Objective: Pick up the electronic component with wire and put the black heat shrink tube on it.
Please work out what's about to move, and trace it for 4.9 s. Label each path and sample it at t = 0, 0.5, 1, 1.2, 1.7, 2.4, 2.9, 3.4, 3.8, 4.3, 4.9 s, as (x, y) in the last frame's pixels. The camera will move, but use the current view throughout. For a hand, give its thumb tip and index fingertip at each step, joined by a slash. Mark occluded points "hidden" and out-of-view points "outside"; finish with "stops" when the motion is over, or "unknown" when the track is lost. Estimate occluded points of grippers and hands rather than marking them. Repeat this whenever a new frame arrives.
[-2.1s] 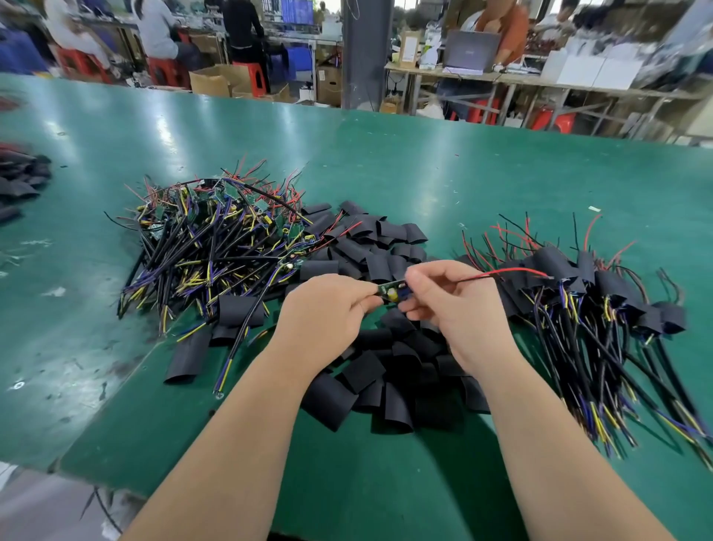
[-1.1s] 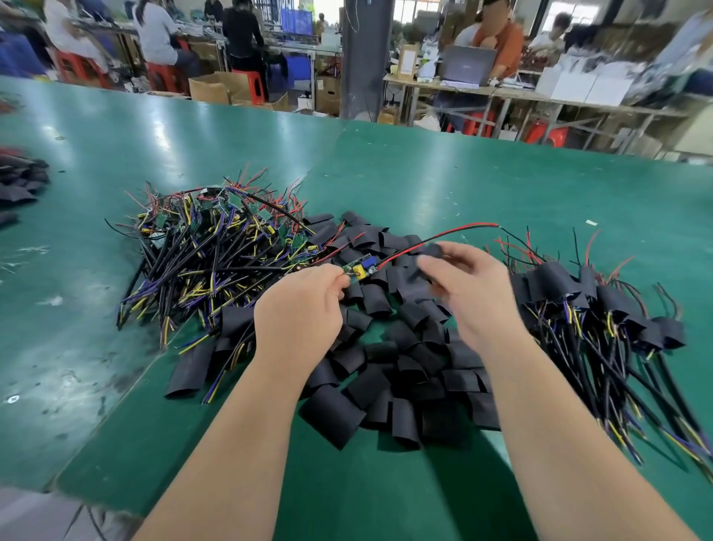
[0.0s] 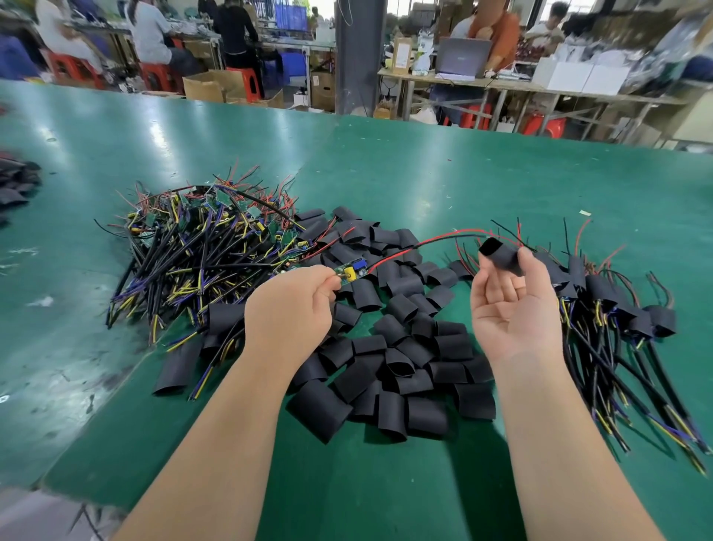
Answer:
small circuit board with wires: (352, 271) (361, 277) (377, 283) (376, 282) (376, 286) (381, 292) (385, 291) (377, 289) (555, 225) (522, 263) (486, 305)
black heat shrink tube: (502, 254) (486, 248) (415, 264) (413, 271) (393, 279) (394, 284) (391, 289) (377, 288) (556, 222) (521, 261) (485, 303)
small circuit board with wires: hidden hidden hidden hidden hidden hidden hidden hidden hidden (283, 276) (358, 269)
left hand: (326, 274)/(337, 286) (334, 280)/(339, 295) (353, 284)/(365, 299) (354, 280)/(364, 293) (357, 290)/(364, 301) (362, 296)/(371, 308) (360, 292)/(369, 310) (361, 292)/(357, 307) (281, 272)/(273, 258) (273, 281)/(264, 286) (328, 267)/(339, 291)
right hand: (513, 248)/(504, 254) (496, 247)/(492, 248) (422, 272)/(418, 258) (418, 272)/(418, 269) (392, 286)/(394, 264) (401, 297)/(398, 264) (393, 306)/(391, 257) (371, 301)/(379, 251) (559, 236)/(565, 232) (488, 319)/(469, 307) (377, 304)/(390, 251)

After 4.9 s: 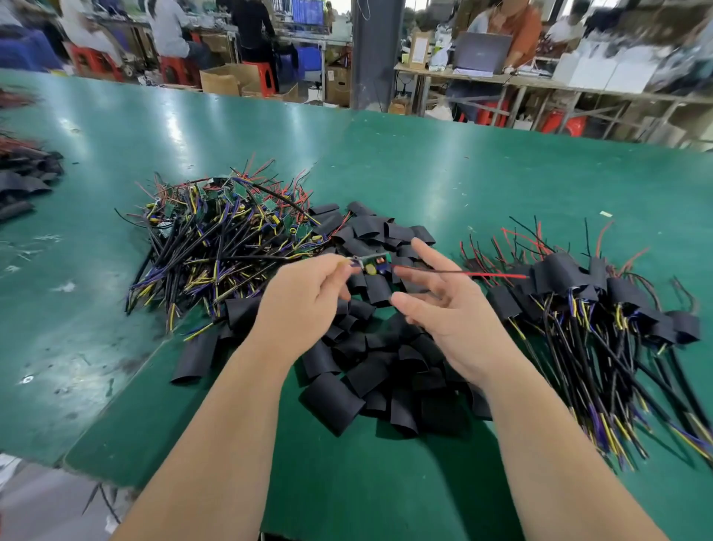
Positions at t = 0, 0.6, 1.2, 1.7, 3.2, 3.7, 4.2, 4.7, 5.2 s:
small circuit board with wires: (373, 264) (390, 277) (336, 249) (345, 253) (371, 268) (395, 278) (394, 276) (404, 290) (406, 284)
black heat shrink tube: (332, 404) (332, 404) (331, 389) (379, 304) (506, 242) (437, 269) (434, 268) (420, 282) (416, 278)
left hand: (343, 261)/(353, 285) (372, 282)/(379, 273) (312, 261)/(323, 263) (321, 261)/(328, 273) (346, 275)/(356, 295) (366, 283)/(374, 291) (367, 282)/(372, 289) (374, 295)/(372, 311) (380, 290)/(389, 298)
right hand: (392, 300)/(406, 247) (399, 279)/(400, 264) (303, 418)/(311, 368) (367, 314)/(409, 328) (524, 238)/(499, 216) (425, 267)/(436, 265) (432, 265)/(427, 260) (408, 291)/(415, 268) (424, 270)/(405, 271)

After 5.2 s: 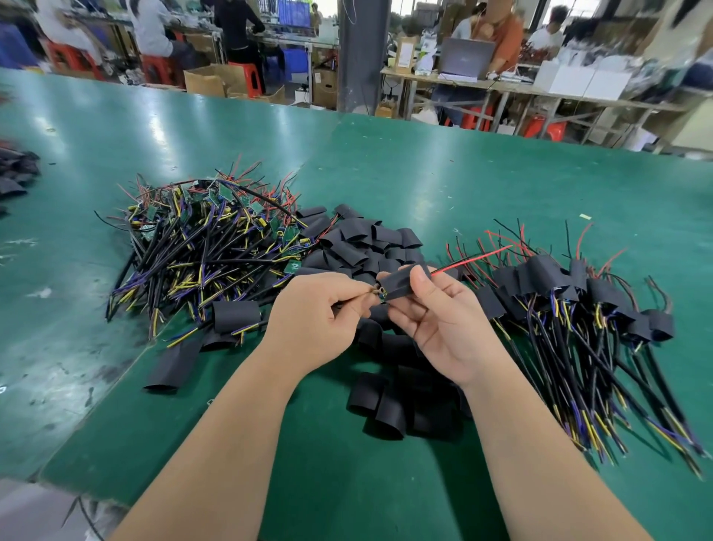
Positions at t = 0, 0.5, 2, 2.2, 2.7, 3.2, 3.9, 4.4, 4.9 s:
small circuit board with wires: hidden hidden (377, 260) (389, 270) (363, 260) (335, 250) (354, 270) (347, 268) (348, 266)
black heat shrink tube: hidden hidden hidden hidden hidden (368, 249) (492, 257) (515, 249) (504, 257)
left hand: (368, 293)/(378, 301) (369, 288)/(360, 298) (336, 263)/(344, 259) (353, 275)/(365, 266) (339, 274)/(344, 280) (307, 267)/(320, 269) (319, 280)/(337, 283) stops
right hand: (412, 273)/(393, 274) (387, 282)/(394, 252) (411, 269)/(453, 261) (415, 260)/(462, 243) (459, 252)/(445, 272) (363, 269)/(372, 256) (513, 235)/(498, 236) (536, 232)/(505, 212) (526, 240)/(488, 233)

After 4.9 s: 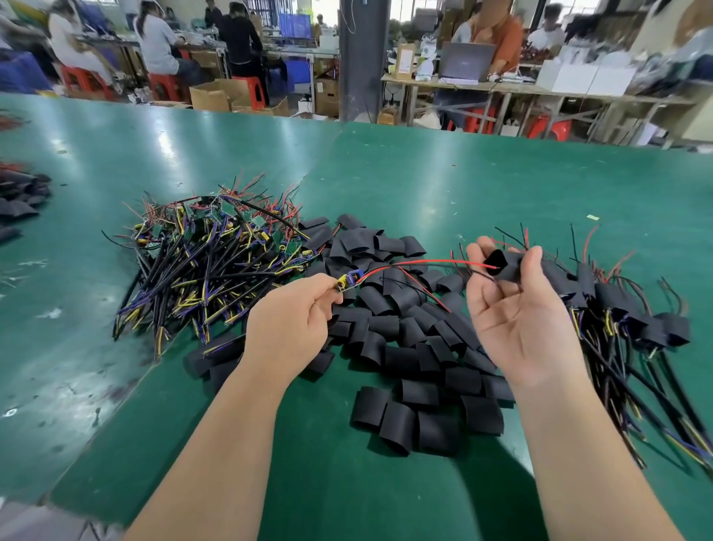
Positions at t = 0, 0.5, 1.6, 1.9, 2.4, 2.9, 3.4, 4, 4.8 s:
small circuit board with wires: (350, 279) (343, 276) (397, 300) (404, 301) (463, 249) hidden hidden hidden hidden
black heat shrink tube: (507, 265) (490, 259) (414, 293) (408, 300) (466, 249) (507, 286) hidden hidden hidden
small circuit board with wires: hidden hidden hidden hidden hidden hidden hidden (299, 242) (394, 290)
left hand: (323, 290)/(339, 298) (316, 289)/(335, 295) (348, 326)/(357, 331) (357, 323)/(365, 325) (343, 272)/(347, 291) (285, 297)/(276, 280) (261, 298)/(252, 257) (251, 256)/(253, 253) (364, 285)/(370, 285)
right hand: (529, 248)/(489, 242) (521, 245)/(490, 239) (394, 301)/(410, 271) (391, 298)/(403, 289) (452, 256)/(462, 253) (505, 303)/(497, 270) (484, 323)/(489, 320) (455, 300)/(444, 294) (409, 285)/(411, 285)

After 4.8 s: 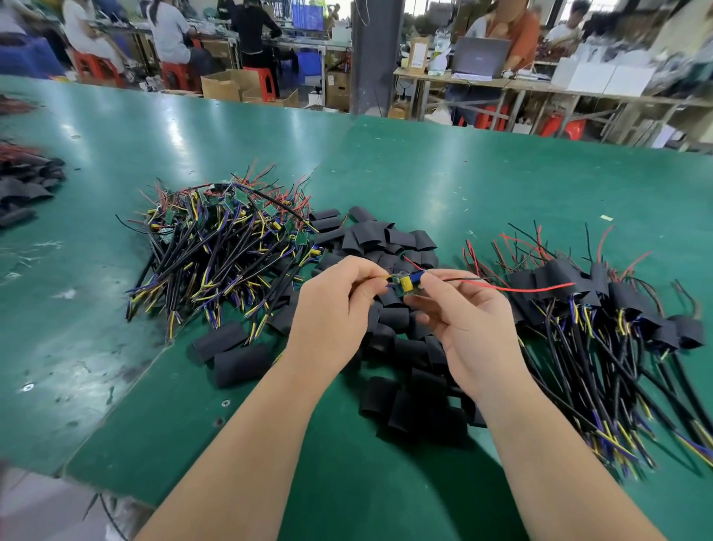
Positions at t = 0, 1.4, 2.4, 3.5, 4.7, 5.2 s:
small circuit board with wires: (407, 281) (353, 257) (358, 271) (392, 295) (392, 288) (407, 289)
black heat shrink tube: hidden (399, 262) (513, 252) (429, 291) (435, 294) (430, 289)
left hand: (376, 276)/(382, 276) (320, 272)/(331, 263) (331, 274)/(341, 274) (364, 287)/(374, 292) (365, 275)/(373, 282) (378, 287)/(384, 296)
right hand: (422, 277)/(424, 277) (363, 277)/(372, 257) (541, 251)/(501, 241) (409, 312)/(425, 278) (415, 318)/(433, 277) (420, 291)/(420, 281)

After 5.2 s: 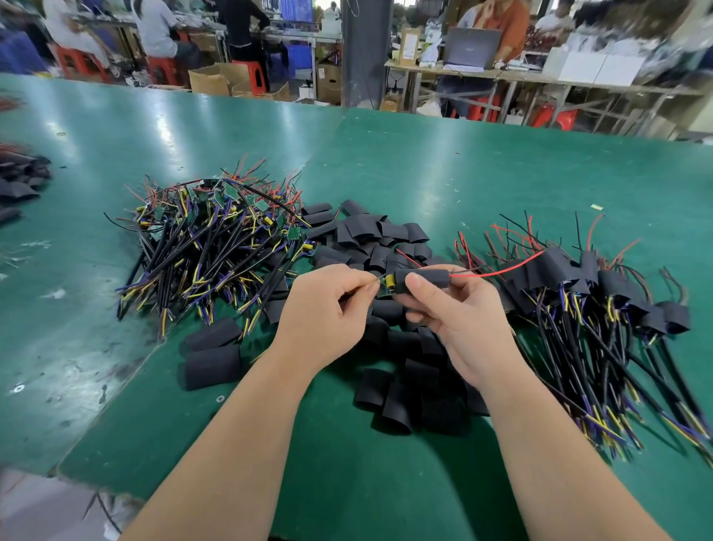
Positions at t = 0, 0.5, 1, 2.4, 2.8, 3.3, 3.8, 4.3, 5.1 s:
small circuit board with wires: (399, 281) (399, 287) (404, 289) (475, 256) (475, 256) hidden hidden hidden hidden
black heat shrink tube: (421, 280) (414, 286) (408, 288) (473, 254) (473, 254) hidden hidden hidden hidden
small circuit board with wires: hidden hidden hidden hidden hidden hidden (309, 244) (419, 217) (396, 258)
left hand: (370, 279)/(375, 289) (371, 279)/(373, 287) (369, 281)/(371, 288) (300, 288)/(292, 267) (302, 289)/(294, 268) (284, 290)/(281, 273) (263, 280)/(264, 251) (297, 254)/(315, 249) (355, 276)/(368, 261)
right hand: (411, 283)/(411, 273) (404, 288)/(408, 277) (392, 289)/(398, 283) (483, 282)/(486, 271) (469, 314)/(483, 292) (511, 300)/(529, 286) (505, 290)/(512, 277) (421, 287)/(423, 253) (423, 274)/(421, 259)

